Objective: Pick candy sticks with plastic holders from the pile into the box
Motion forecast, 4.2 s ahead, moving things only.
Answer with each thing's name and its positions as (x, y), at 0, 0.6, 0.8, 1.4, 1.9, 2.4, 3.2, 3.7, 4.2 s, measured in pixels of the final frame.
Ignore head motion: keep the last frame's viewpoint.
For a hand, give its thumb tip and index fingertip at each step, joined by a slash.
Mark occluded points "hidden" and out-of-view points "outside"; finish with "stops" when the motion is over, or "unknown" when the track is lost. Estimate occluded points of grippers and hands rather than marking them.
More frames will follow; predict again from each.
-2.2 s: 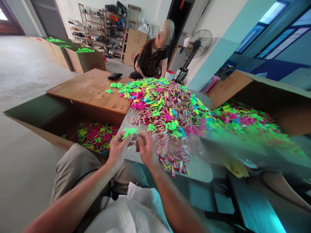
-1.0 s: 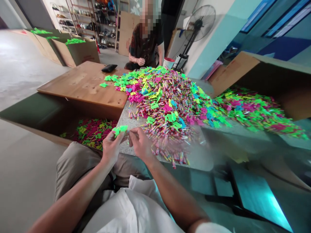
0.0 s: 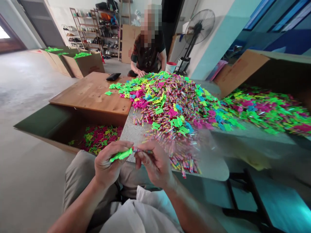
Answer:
green plastic candy holder: (121, 155) (118, 158) (120, 159) (120, 146) (116, 144) (115, 152) (114, 150) (113, 146) (115, 160)
colorful candy stick: (135, 151) (131, 152) (133, 152) (130, 146) (126, 144) (127, 147) (126, 148) (124, 144) (129, 155)
left hand: (127, 154)/(128, 152) (125, 156)/(127, 151) (123, 157)/(128, 153) (125, 150)/(124, 144) (123, 146)/(121, 143) (123, 151)/(124, 148) (123, 151)/(124, 150) (121, 147)/(117, 143) (124, 158)/(125, 155)
right hand: (141, 156)/(137, 150) (139, 156)/(134, 150) (139, 154)/(135, 151) (132, 144)/(132, 146) (129, 144)/(128, 144) (131, 150)/(129, 147) (129, 148)/(129, 148) (127, 148)/(125, 145) (134, 158)/(131, 154)

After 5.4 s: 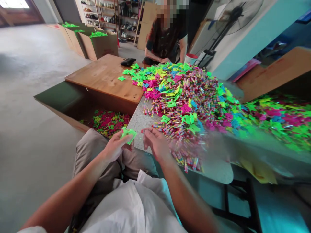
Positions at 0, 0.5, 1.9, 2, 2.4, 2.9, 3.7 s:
left hand: (132, 135)/(132, 137) (133, 133)/(130, 142) (133, 135)/(130, 143) (133, 135)/(130, 143) (132, 136)/(129, 146) (132, 135)/(132, 138) (129, 131)/(136, 138)

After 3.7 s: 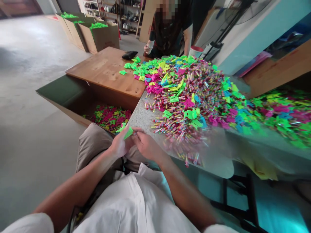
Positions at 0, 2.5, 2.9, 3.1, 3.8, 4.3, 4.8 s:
green plastic candy holder: hidden (158, 110) (137, 125) (135, 126) (135, 129) hidden hidden
colorful candy stick: hidden (175, 130) (148, 129) (145, 129) (144, 131) hidden hidden
left hand: (130, 125)/(137, 132) (161, 111)/(154, 113) (143, 128)/(139, 126) (142, 129)/(138, 127) (142, 133)/(140, 131) (116, 114)/(114, 112) (170, 115)/(166, 113)
right hand: (132, 136)/(130, 139) (179, 131)/(176, 130) (151, 132)/(149, 129) (150, 130)/(148, 129) (146, 129)/(145, 130) (176, 118)/(173, 116) (178, 117)/(175, 115)

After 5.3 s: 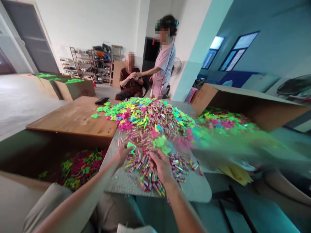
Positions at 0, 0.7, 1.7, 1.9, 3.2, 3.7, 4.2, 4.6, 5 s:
green plastic candy holder: (131, 148) (116, 165) (89, 161) hidden hidden hidden hidden hidden hidden
green plastic candy holder: hidden hidden hidden hidden hidden hidden hidden (111, 166) (119, 162)
colorful candy stick: hidden hidden hidden hidden hidden hidden (117, 160) (122, 172) (128, 166)
left hand: (136, 147)/(134, 147) (122, 170)/(119, 171) (94, 162)/(92, 159) (102, 153)/(102, 151) unknown

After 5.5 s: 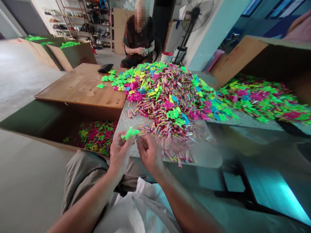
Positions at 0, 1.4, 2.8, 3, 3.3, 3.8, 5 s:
green plastic candy holder: (130, 134) (123, 134) hidden hidden hidden hidden hidden
green plastic candy holder: hidden hidden hidden hidden (163, 109) (146, 132) (120, 145)
colorful candy stick: (138, 137) (131, 138) hidden hidden hidden hidden hidden
colorful candy stick: hidden hidden hidden hidden (174, 125) (154, 132) (128, 142)
left hand: (135, 136)/(130, 134) (124, 136)/(125, 134) unknown
right hand: (137, 140)/(137, 140) (130, 140)/(132, 140) unknown

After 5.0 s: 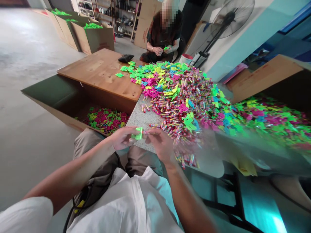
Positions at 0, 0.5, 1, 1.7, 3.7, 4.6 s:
green plastic candy holder: hidden hidden hidden hidden (192, 117) (139, 123)
left hand: (140, 133)/(139, 132) (140, 134)/(140, 132) (140, 135)/(139, 133) (142, 136)/(140, 135) (132, 118)/(131, 116) (142, 125)/(139, 124)
right hand: (149, 135)/(148, 133) (147, 136)/(143, 134) (148, 134)/(145, 134) (149, 135)/(147, 136) (189, 120)/(192, 120) unknown

